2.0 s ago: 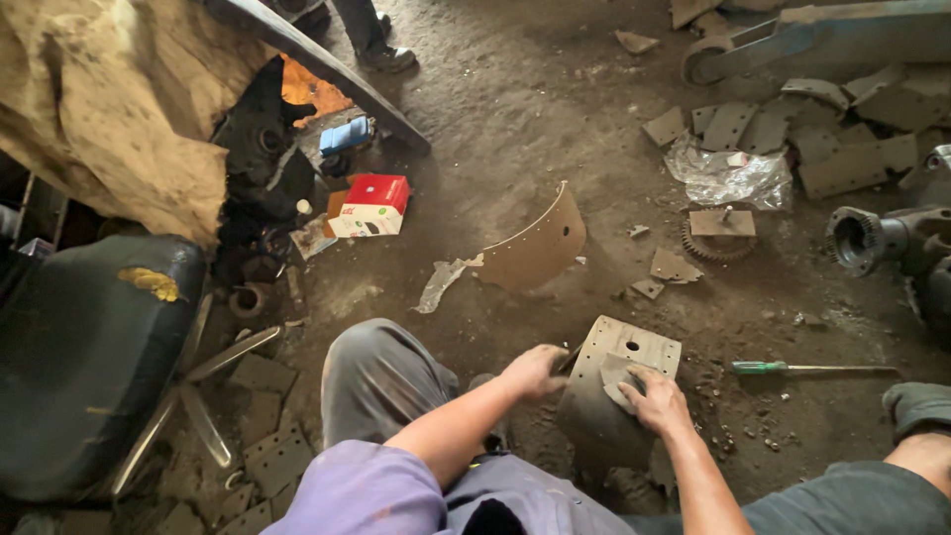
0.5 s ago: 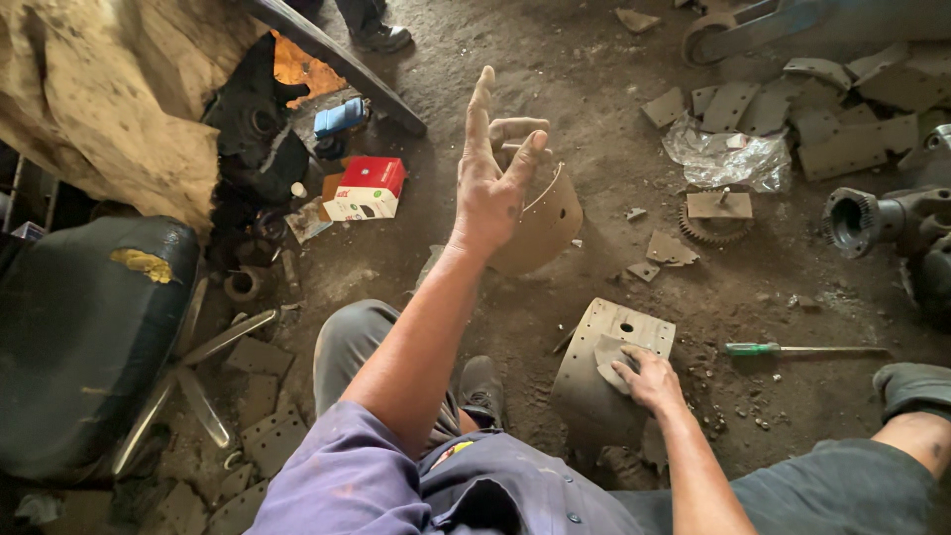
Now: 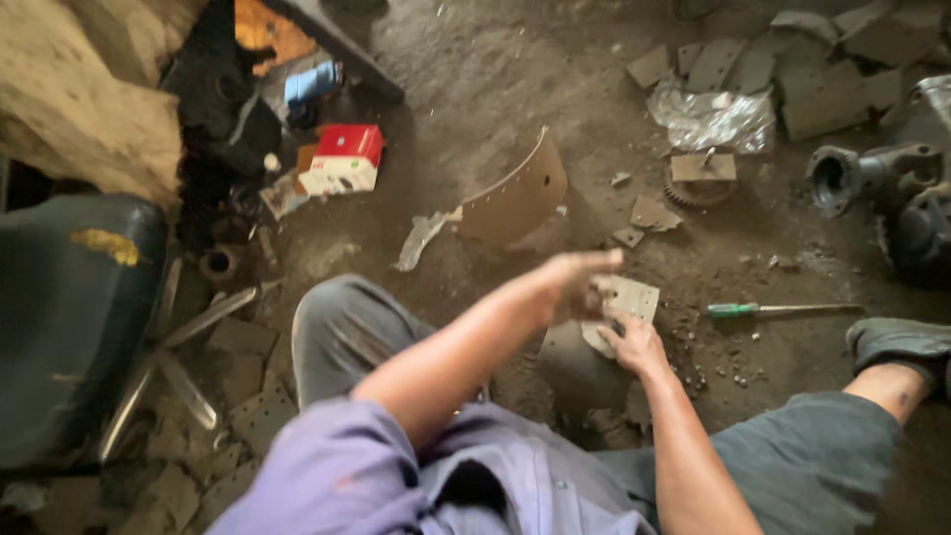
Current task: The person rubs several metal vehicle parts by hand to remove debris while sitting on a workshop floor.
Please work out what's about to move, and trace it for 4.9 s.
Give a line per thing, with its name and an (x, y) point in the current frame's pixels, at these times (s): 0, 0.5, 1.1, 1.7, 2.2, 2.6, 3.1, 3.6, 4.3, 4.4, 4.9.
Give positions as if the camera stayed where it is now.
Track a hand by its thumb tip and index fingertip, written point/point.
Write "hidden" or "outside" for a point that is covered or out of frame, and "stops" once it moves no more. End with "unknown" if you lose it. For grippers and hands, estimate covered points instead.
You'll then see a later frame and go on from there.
small flat gray scouring piece: (600, 336) (604, 338) (600, 337) (597, 337) (610, 324) (620, 313) (633, 299) (626, 291) (610, 289) (603, 299) (602, 296)
left hand: (618, 256)/(618, 273) (510, 1)/outside outside (569, 20)/outside (640, 344)/(653, 275) (597, 323)/(571, 293) (574, 317)/(555, 320) (566, 309)/(557, 316) stops
right hand: (601, 332)/(610, 313) (606, 335)/(618, 319) (604, 334)/(616, 318) (599, 339)/(610, 324) (596, 339)/(610, 318) (603, 364)/(614, 340) (616, 302)/(623, 285) (612, 289)/(622, 279) (593, 286)/(600, 278) (587, 309)/(593, 290) (584, 311)/(593, 289)

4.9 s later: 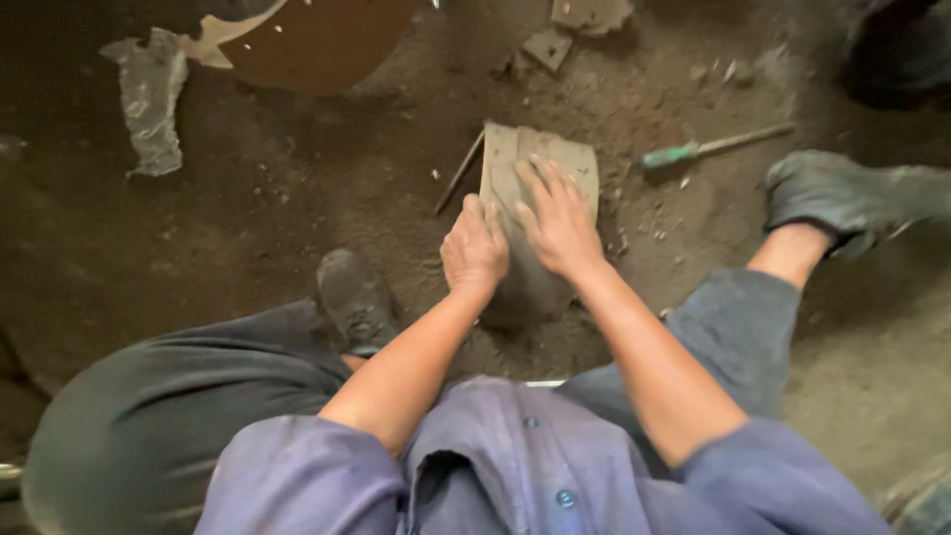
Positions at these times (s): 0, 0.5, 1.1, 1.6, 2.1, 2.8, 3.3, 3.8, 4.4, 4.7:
curved metal brake shoe with holes: (535, 226) (535, 234) (530, 228) (533, 230) (531, 233) (510, 217) stops
small flat gray scouring piece: (541, 184) (496, 200) (488, 181) (495, 167) (564, 226) (555, 187) (543, 197) stops
left hand: (494, 211)/(480, 218) (493, 221)/(479, 214) (488, 208)/(475, 207) (490, 212)/(478, 213) (486, 206)/(465, 193) unknown
right hand: (519, 211)/(526, 170) (499, 232)/(490, 194) (500, 209)/(494, 172) (509, 200)/(502, 164) (538, 234)/(547, 193) (527, 197)/(543, 158) (520, 216)/(539, 173) stops

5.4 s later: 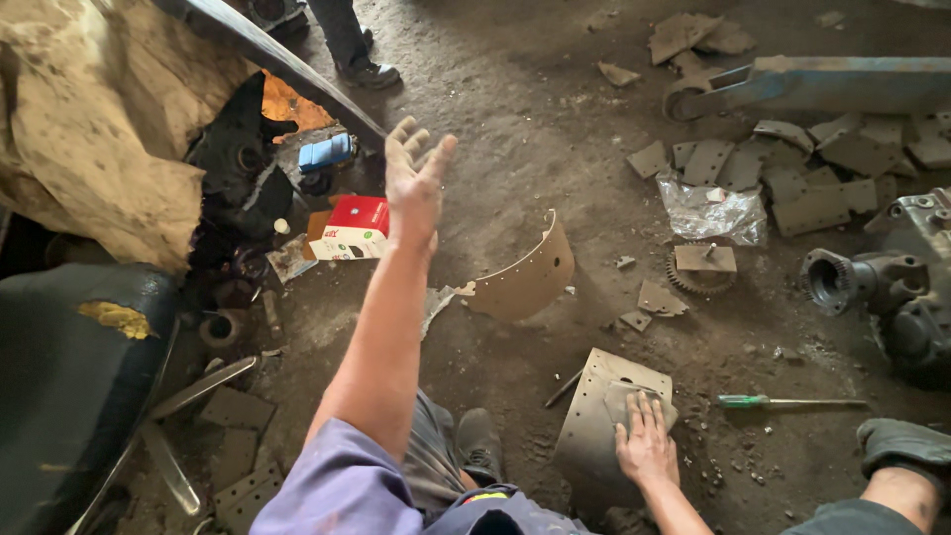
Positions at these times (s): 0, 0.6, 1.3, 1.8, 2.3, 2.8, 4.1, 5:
left hand: (449, 143)/(409, 120) (459, 159)/(422, 139) (467, 173)/(431, 154) (476, 179)/(441, 158) (484, 193)/(452, 172) (487, 196)/(455, 175) (492, 201)/(461, 181) (499, 211)/(469, 191)

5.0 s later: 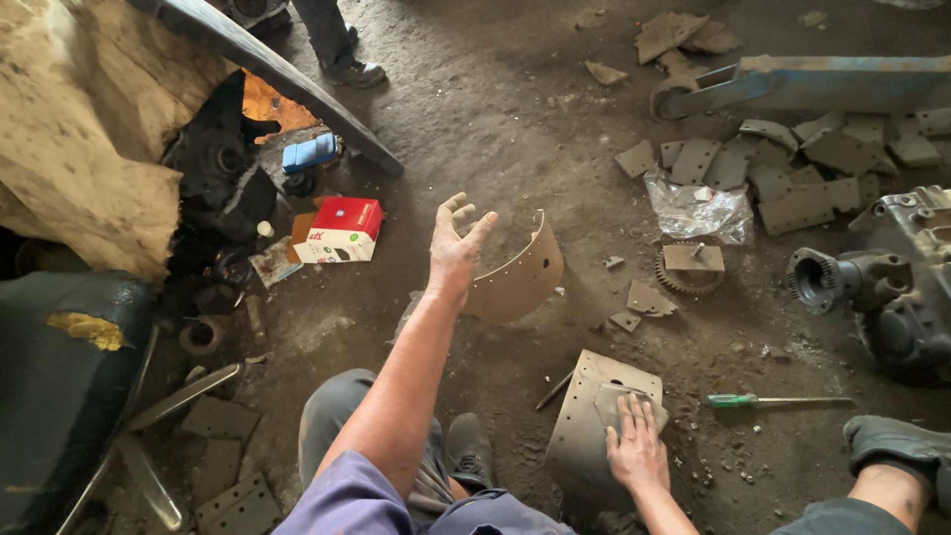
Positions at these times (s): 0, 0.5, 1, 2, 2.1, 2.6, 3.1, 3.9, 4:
curved metal brake shoe with holes: (602, 425) (602, 425) (602, 425) (615, 435) (620, 428) (616, 438) stops
small flat gray scouring piece: (629, 410) (629, 409) (626, 409) (633, 395) (611, 421) (626, 420) (625, 426) stops
left hand: (494, 216)/(462, 194) (498, 215)/(466, 192) (506, 214)/(475, 190) (583, 450)/(561, 430) (580, 446)/(565, 428) (590, 456)/(565, 435) stops
right hand: (610, 428)/(624, 396) (609, 430)/(623, 397) (608, 430)/(621, 398) (602, 396)/(615, 373) (591, 435)/(593, 397) (593, 419)/(605, 390) (596, 430)/(609, 399) stops

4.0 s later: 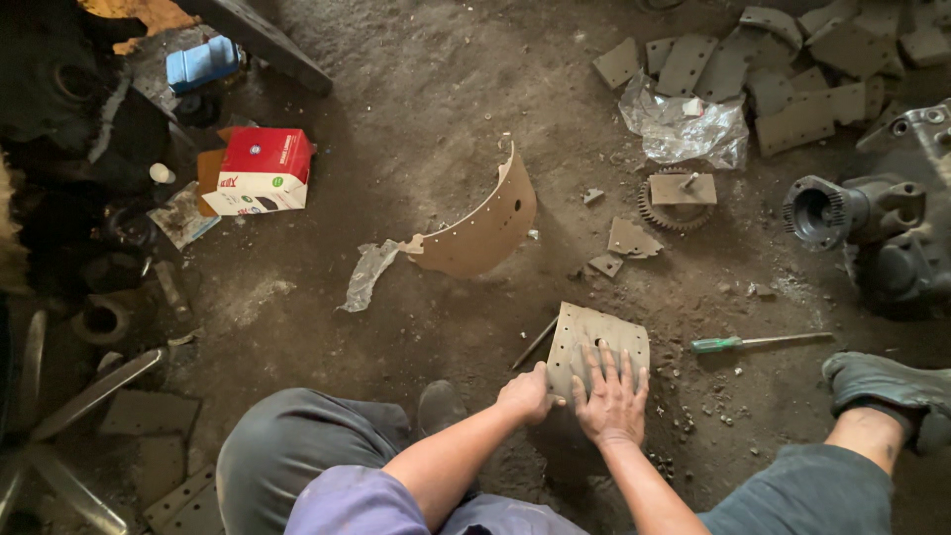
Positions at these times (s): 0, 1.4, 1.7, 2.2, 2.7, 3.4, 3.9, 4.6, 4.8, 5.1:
curved metal brake shoe with holes: (593, 382) (593, 383) (592, 381) (593, 382) (598, 382) (601, 374) (608, 365) (599, 376) (595, 377) (597, 389)
small flat gray scouring piece: (606, 374) (607, 374) (606, 372) (608, 373) (614, 375) (584, 315) (591, 301) (585, 316) (601, 363) (599, 349)
left hand: (563, 403)/(541, 379) (563, 402)/(540, 375) (562, 403)/(540, 375) (563, 401)/(540, 376) (570, 411)/(543, 380) (555, 388)/(539, 363) (569, 403)/(545, 362) (547, 405)/(533, 360) (557, 412)/(532, 368) (565, 432)/(533, 379)
right hand: (574, 379)/(589, 345) (575, 379)/(589, 344) (574, 380)/(589, 344) (576, 381)/(591, 345) (579, 380)/(593, 346) (569, 321)/(575, 300) (579, 308)/(590, 292) (571, 333)/(575, 303) (573, 363)/(588, 337) (574, 343)/(594, 323)

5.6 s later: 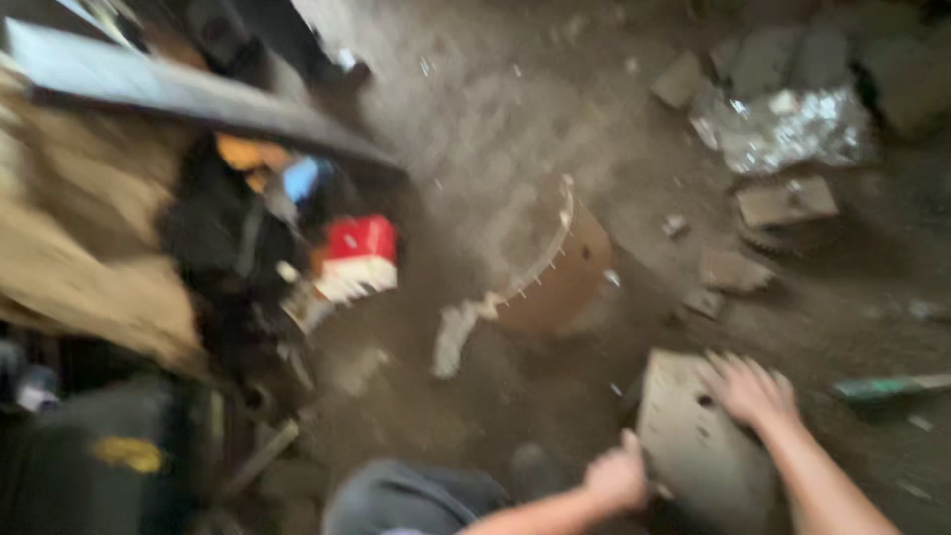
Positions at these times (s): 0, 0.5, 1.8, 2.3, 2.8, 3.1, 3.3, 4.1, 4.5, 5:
curved metal brake shoe with holes: (710, 446) (709, 407) (699, 431) (699, 415) (695, 418) (690, 406) (694, 413) (702, 412) (702, 422) (696, 418)
small flat gray scouring piece: (734, 377) (745, 392) (677, 350) (670, 330) (688, 341) (691, 448) (715, 345) (661, 399) (667, 338) (723, 342)
left hand: (656, 489)/(620, 431) (674, 472)/(630, 411) (660, 477)/(623, 423) (657, 462)/(621, 416) (659, 468)/(621, 416) (652, 462)/(618, 408) (659, 473)/(620, 414) (656, 467)/(625, 415) (658, 469)/(625, 423) (660, 470)/(625, 413)
right hand: (701, 377)/(714, 351) (707, 403)/(719, 370) (665, 351)/(672, 334) (654, 339)/(661, 316) (667, 338)/(680, 315) (666, 457)/(669, 411) (695, 358)/(701, 330) (653, 437)/(651, 402) (658, 350)/(645, 320) (705, 353)/(724, 334)

